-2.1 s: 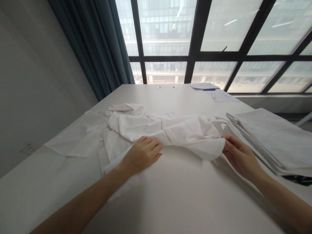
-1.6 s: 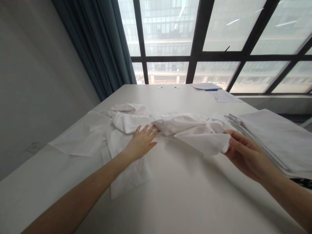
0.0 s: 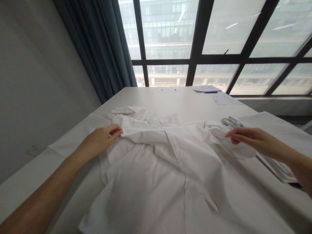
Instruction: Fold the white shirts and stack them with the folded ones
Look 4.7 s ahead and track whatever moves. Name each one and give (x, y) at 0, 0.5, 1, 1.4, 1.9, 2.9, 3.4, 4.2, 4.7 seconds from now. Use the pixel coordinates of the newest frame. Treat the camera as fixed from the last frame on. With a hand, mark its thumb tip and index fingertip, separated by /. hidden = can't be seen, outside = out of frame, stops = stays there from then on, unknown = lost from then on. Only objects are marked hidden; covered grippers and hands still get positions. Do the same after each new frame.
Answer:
white button-up shirt: (173, 166) (171, 158) (170, 147) (169, 150) (172, 152) (169, 154) stops
left hand: (122, 132)/(121, 135) (123, 118)/(122, 118) (119, 93)/(117, 94) (136, 109)/(137, 104) (128, 134)/(125, 126) (87, 110)/(85, 112) (127, 132)/(124, 133) (121, 157)/(119, 156) (145, 139)/(146, 131)
right hand: (231, 137)/(227, 138) (188, 126)/(187, 123) (201, 112)/(198, 110) (187, 119)/(182, 119) (190, 126)/(188, 121) (192, 156)/(184, 147) unknown

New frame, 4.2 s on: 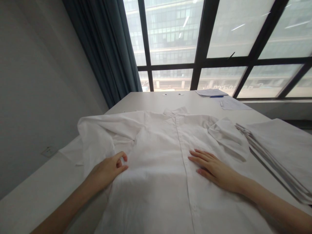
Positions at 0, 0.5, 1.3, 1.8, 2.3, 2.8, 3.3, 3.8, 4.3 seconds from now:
left hand: (126, 166)/(125, 164) (150, 147)/(151, 138) (145, 143)/(146, 136) (137, 140)/(137, 134) (133, 137)/(136, 133) (132, 135)/(133, 132) (134, 137)/(135, 128) (131, 140)/(136, 133) (155, 150)/(157, 141)
right hand: (198, 171)/(188, 159) (194, 156)/(190, 146) (212, 154)/(206, 146) (225, 148)/(218, 142) (227, 151)/(216, 146) (215, 158)/(207, 149) stops

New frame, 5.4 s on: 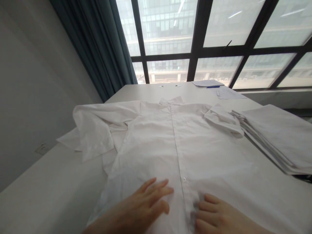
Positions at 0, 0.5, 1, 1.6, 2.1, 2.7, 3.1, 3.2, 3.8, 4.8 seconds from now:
white button-up shirt: (172, 156) (172, 156) (171, 155) (173, 156) (172, 154) (172, 152) (171, 153) (171, 152) (171, 148) (170, 146)

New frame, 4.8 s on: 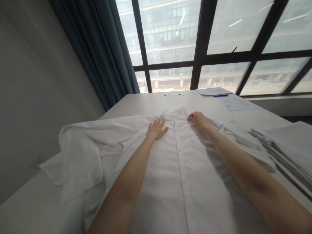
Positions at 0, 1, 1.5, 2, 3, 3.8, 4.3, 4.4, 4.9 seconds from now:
right hand: (188, 119)/(189, 116) (189, 120)/(190, 116) (188, 121)/(186, 117) (187, 121)/(189, 116) (185, 125)/(183, 119) (197, 123)/(198, 118) (203, 122)/(200, 118) (196, 124)/(193, 120) (195, 124)/(197, 120)

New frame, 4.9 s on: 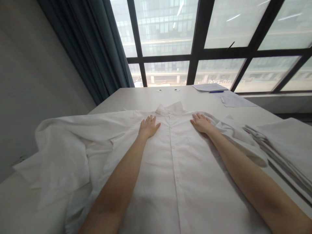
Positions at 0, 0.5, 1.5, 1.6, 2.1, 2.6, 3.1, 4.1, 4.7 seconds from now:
left hand: (160, 123)/(155, 117) (158, 123)/(157, 118) (170, 127)/(169, 120) (170, 127)/(169, 120) (168, 126)/(169, 120) (168, 126)/(168, 120) (167, 125)/(166, 120) (165, 124)/(161, 118) (159, 122)/(156, 118)
right hand: (190, 120)/(192, 115) (181, 123)/(178, 119) (180, 124)/(178, 119) (180, 123)/(178, 119) (181, 123)/(179, 118) (183, 123)/(180, 119) (184, 122)/(182, 118) (189, 120)/(189, 115) (192, 119)/(190, 114)

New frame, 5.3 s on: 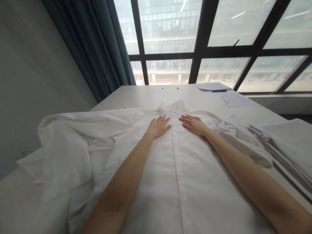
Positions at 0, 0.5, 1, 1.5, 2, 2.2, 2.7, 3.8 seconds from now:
right hand: (183, 124)/(179, 119) (186, 121)/(186, 115) (191, 119)/(192, 114) (191, 120)/(192, 116) (184, 109)/(186, 107) (184, 110)/(183, 105) (184, 110)/(183, 111) (187, 109)/(184, 109)

